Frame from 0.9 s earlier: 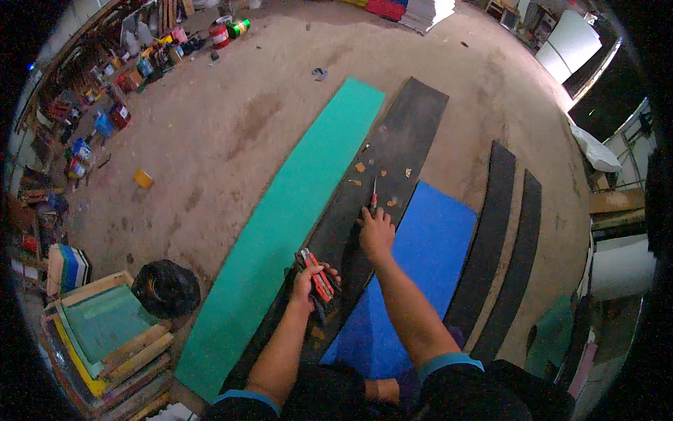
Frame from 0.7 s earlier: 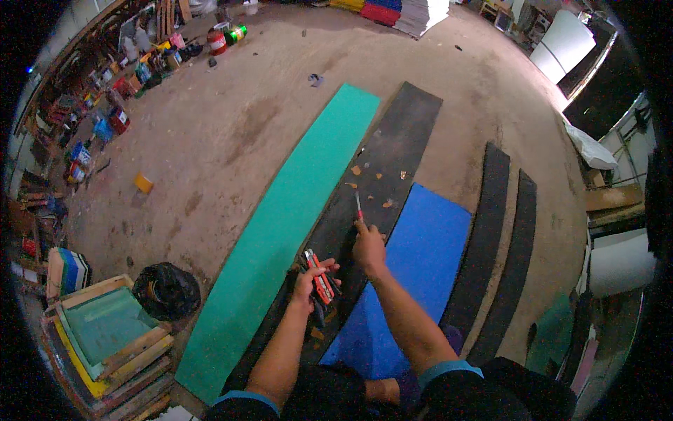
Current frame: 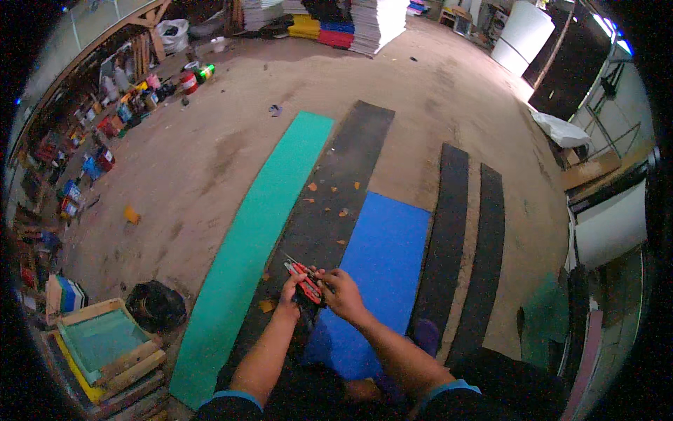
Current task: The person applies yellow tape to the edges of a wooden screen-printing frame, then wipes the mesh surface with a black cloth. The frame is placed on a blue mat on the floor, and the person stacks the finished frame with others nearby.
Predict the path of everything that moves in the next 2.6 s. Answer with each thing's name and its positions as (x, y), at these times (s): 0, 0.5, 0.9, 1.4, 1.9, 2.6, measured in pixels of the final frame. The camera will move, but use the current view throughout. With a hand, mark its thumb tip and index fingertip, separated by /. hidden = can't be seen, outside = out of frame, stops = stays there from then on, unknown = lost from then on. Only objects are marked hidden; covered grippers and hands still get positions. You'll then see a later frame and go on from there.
bunch of red utility knives and tools: (306, 287) (327, 231) (323, 235) (317, 248) (320, 247) (323, 240)
red-handled thin-bladed knife: (302, 267) (330, 217) (321, 221) hidden hidden hidden
left hand: (304, 275)/(313, 268) (333, 230)/(335, 233) (331, 234)/(327, 238) (321, 251)/(313, 257) (328, 248)/(322, 256) (331, 235)/(325, 246)
right hand: (321, 283)/(321, 274) (338, 230)/(339, 229) (335, 233)/(335, 228) (329, 242)/(328, 239) (331, 244)/(331, 242) (334, 234)/(334, 231)

